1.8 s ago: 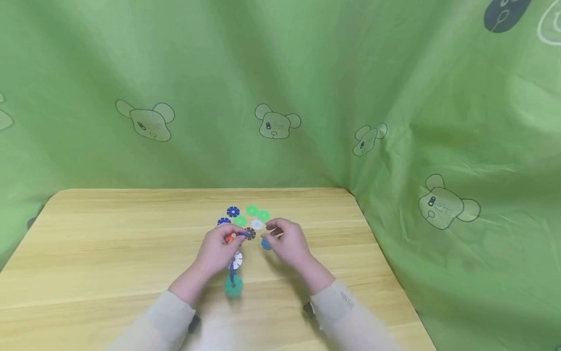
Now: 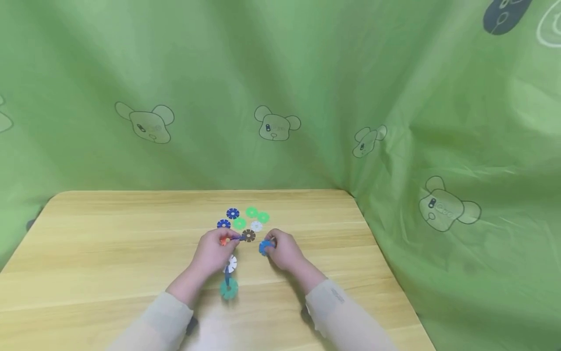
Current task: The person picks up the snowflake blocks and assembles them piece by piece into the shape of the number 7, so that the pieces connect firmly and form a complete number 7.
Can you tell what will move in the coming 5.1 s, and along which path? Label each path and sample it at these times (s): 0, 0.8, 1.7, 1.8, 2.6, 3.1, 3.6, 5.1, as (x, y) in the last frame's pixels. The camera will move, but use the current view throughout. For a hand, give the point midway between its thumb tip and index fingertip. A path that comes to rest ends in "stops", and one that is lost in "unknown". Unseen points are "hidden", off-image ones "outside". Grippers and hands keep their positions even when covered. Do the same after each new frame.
light blue snowflake block: (266, 248) (258, 237) (255, 239) (256, 239) (255, 242) (250, 239) stops
right hand: (279, 243) (274, 233) (273, 236) (274, 236) (273, 239) (287, 223) (291, 203) (281, 216)

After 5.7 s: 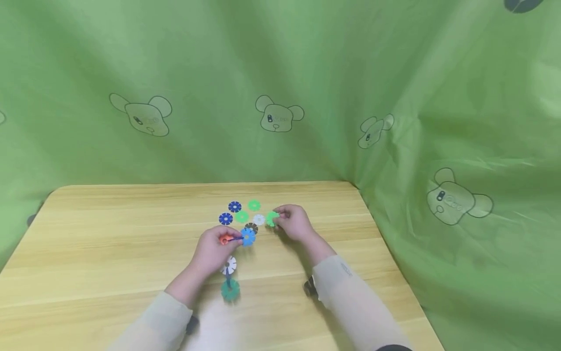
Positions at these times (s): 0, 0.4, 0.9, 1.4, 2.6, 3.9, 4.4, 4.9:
multicolored snowflake block assembly: (230, 266) (229, 264) (230, 264) (230, 266) (219, 279) (213, 277) stops
light blue snowflake block: (248, 237) (247, 234) (248, 235) (249, 235) (241, 245) (234, 249) stops
light green snowflake block: (272, 218) (266, 223) (261, 229) (260, 233) (251, 241) (244, 242) stops
white snowflake block: (259, 220) (259, 220) (259, 220) (259, 220) (259, 220) (258, 219) (267, 222) (272, 228)
right hand: (287, 216) (282, 220) (278, 229) (278, 233) (267, 242) (273, 216) (281, 220) (288, 225)

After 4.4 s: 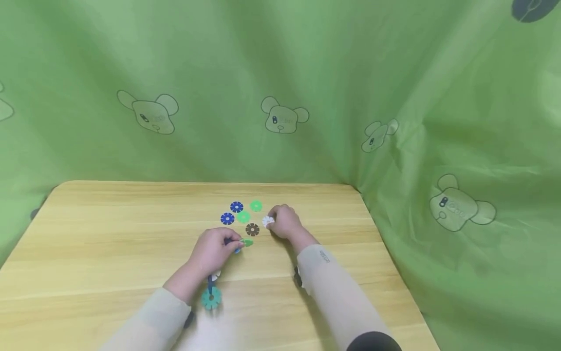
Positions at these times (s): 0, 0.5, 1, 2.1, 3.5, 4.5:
multicolored snowflake block assembly: (216, 276) (216, 276) (218, 276) (219, 279) (220, 285) (208, 291)
white snowflake block: (268, 222) (274, 229) (269, 230) (260, 242) (260, 243) (252, 245)
right hand: (282, 221) (289, 226) (286, 227) (277, 239) (278, 240) (281, 211)

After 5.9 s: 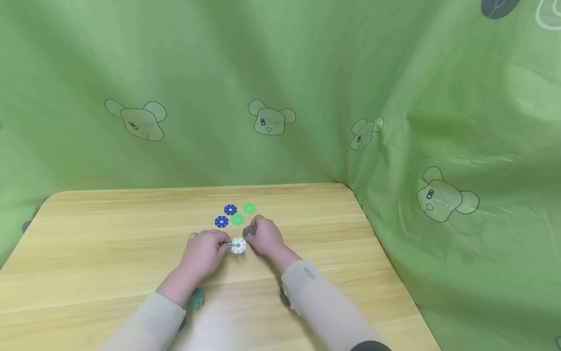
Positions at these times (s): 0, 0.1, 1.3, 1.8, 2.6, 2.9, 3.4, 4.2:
multicolored snowflake block assembly: (197, 294) (197, 294) (197, 289) (199, 287) (199, 287) (200, 288) (192, 257) (186, 255)
brown snowflake block: (249, 232) (250, 233) (252, 238) (252, 239) (253, 240) (254, 241) (249, 241) (243, 243)
left hand: (246, 244) (246, 244) (247, 240) (250, 241) (252, 241) (255, 242) (262, 242) (254, 245)
right hand: (263, 232) (264, 232) (272, 236) (269, 238) (269, 240) (270, 241) (263, 241) (271, 197)

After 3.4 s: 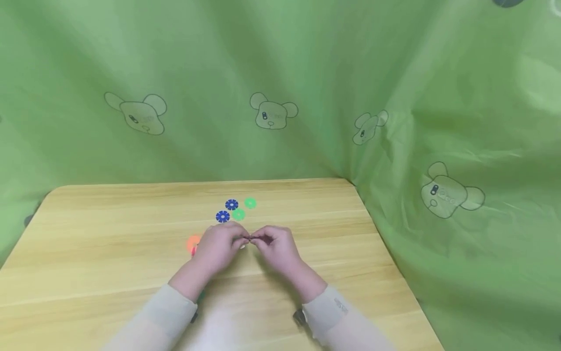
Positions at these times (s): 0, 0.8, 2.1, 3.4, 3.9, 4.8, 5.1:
multicolored snowflake block assembly: (193, 253) (187, 251) (186, 251) (185, 250) (188, 250) (184, 254) (175, 253)
brown snowflake block: (250, 237) (244, 240) (245, 240) (245, 233) (246, 233) (242, 231) (236, 232)
light green snowflake block: (251, 203) (251, 203) (260, 212) (258, 227) (257, 229) (251, 231) (244, 232)
left hand: (263, 238) (255, 241) (255, 240) (256, 233) (258, 234) (257, 230) (249, 232)
right hand: (265, 237) (272, 193) (276, 208) (274, 223) (274, 225) (267, 229) (275, 215)

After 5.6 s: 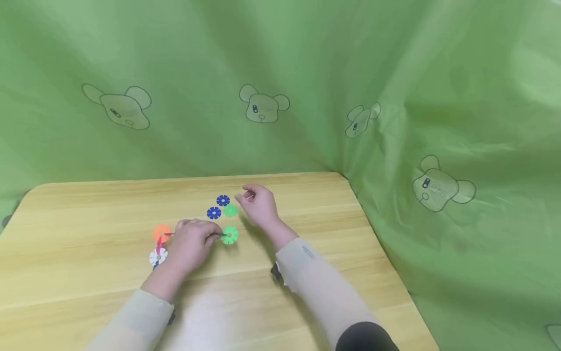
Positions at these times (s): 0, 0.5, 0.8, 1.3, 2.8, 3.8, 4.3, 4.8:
multicolored snowflake block assembly: (158, 254) (155, 254) (156, 254) (157, 255) (164, 254) (165, 256) (170, 249) (160, 251)
light green snowflake block: (231, 210) (231, 210) (230, 208) (235, 212) (245, 232) (249, 237) (247, 236) (241, 236)
left hand: (237, 233) (233, 232) (234, 232) (234, 233) (240, 234) (245, 239) (255, 233) (254, 233)
right hand: (254, 191) (246, 204) (245, 208) (251, 210) (263, 230) (266, 237) (265, 236) (256, 237)

